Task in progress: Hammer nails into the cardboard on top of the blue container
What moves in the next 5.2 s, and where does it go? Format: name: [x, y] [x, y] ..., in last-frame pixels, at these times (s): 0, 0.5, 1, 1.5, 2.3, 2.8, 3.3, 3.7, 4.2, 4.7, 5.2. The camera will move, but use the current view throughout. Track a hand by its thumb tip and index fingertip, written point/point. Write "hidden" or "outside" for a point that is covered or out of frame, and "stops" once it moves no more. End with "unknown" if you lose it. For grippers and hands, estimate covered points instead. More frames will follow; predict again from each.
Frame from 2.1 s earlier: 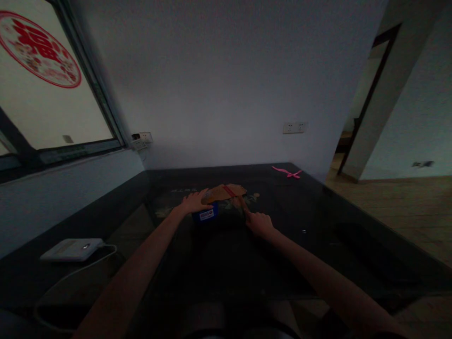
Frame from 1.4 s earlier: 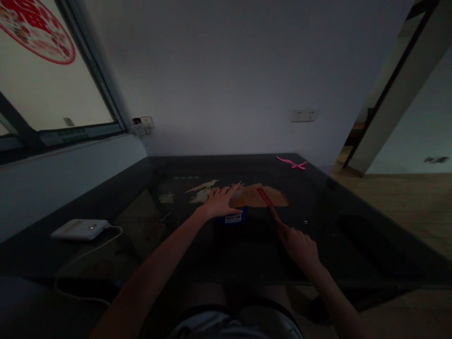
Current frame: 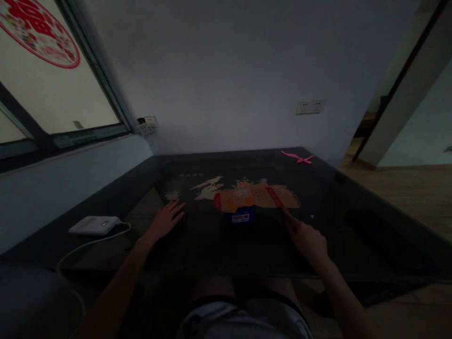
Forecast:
left hand: [182, 214]/[184, 205] [187, 219]/[191, 208] [194, 226]/[203, 213] [211, 238]/[222, 223] [216, 225]/[219, 214] [223, 230]/[220, 214] [211, 213]/[207, 204] [196, 226]/[198, 220] [195, 228]/[198, 224] [192, 237]/[196, 237] [191, 231]/[195, 233]

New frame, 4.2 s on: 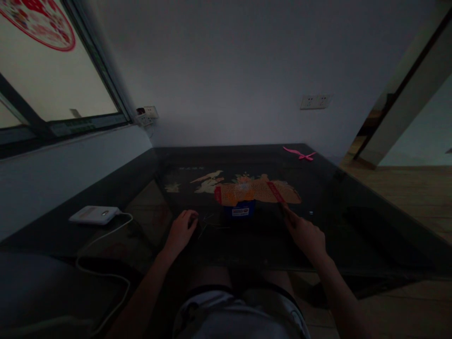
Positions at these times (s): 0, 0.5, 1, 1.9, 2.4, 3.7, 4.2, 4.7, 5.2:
wooden-handled hammer: [287, 211] [286, 210] [286, 210] [286, 210] [286, 211] [306, 195] [317, 186] [284, 192] [263, 185]
small metal nail: hidden hidden [196, 221] [202, 198] [227, 182] stops
left hand: [195, 220]/[198, 216] [191, 229]/[195, 229] [191, 223]/[195, 225] [199, 202]/[202, 200] [227, 182]/[227, 180] [226, 182]/[227, 181] stops
right hand: [286, 219]/[287, 208] [286, 219]/[286, 207] [286, 220]/[286, 209] [284, 220]/[287, 209] [283, 221]/[285, 206] [315, 209]/[312, 204] [315, 205]/[312, 199] [289, 212]/[283, 207] [269, 207]/[262, 195]

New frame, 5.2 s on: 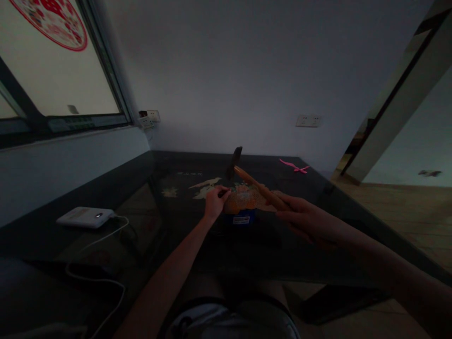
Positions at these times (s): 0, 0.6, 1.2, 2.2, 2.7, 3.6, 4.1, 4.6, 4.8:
wooden-handled hammer: [267, 194] [260, 201] [264, 195] [261, 201] [261, 200] [260, 201] [263, 196] [265, 197] [262, 202]
right hand: [274, 215]/[265, 204] [273, 222]/[266, 214] [273, 220]/[266, 211] [274, 223]/[267, 215] [275, 221]/[267, 215] [274, 223]/[267, 216] [274, 220]/[269, 215] [276, 222]/[271, 217] [273, 226]/[267, 220]

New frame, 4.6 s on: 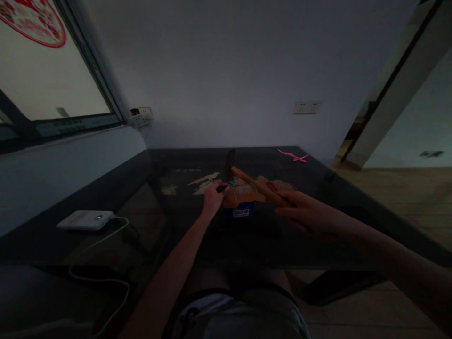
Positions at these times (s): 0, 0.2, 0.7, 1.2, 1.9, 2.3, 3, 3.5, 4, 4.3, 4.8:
wooden-handled hammer: [263, 189] [260, 194] [261, 195] [275, 198] [276, 217] [278, 218] [303, 227] [304, 229] [294, 219] [288, 219] [279, 206]
small metal nail: hidden hidden hidden hidden hidden hidden [203, 229] [199, 223] [226, 181] [232, 184] [233, 187]
left hand: [228, 188]/[229, 187] [228, 189]/[226, 181] [228, 189]/[226, 181] [228, 188]/[228, 180] [227, 188]/[226, 178] [217, 188]/[215, 178] [200, 231]/[205, 232] [196, 225]/[199, 225] [224, 179]/[223, 177] [231, 182]/[230, 181] [231, 186]/[231, 184]
right hand: [275, 213]/[270, 209] [272, 217]/[267, 211] [273, 217]/[266, 210] [283, 219]/[275, 210] [281, 237]/[273, 228] [282, 237]/[273, 228] [307, 258]/[297, 241] [309, 257]/[300, 242] [298, 250]/[288, 234] [294, 248]/[285, 233] [286, 234]/[277, 220]

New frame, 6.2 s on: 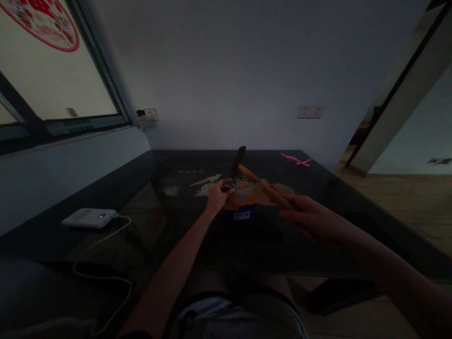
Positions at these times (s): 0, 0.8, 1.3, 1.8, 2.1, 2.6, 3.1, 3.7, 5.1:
right hand: [278, 216]/[269, 205] [277, 218]/[270, 210] [278, 216]/[269, 207] [277, 221]/[269, 211] [277, 217]/[269, 207] [278, 217]/[271, 208] [278, 219]/[269, 209] [279, 217]/[272, 210] [275, 223]/[272, 217]

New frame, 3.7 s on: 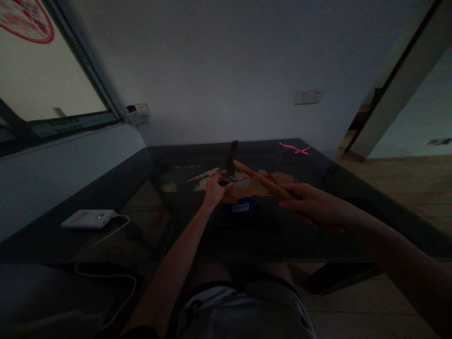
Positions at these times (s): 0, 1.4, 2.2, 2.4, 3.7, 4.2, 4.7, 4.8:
wooden-handled hammer: [266, 183] [266, 188] [266, 190] [266, 191] [265, 192] [266, 191] stops
right hand: [278, 207]/[270, 200] [274, 213]/[270, 207] stops

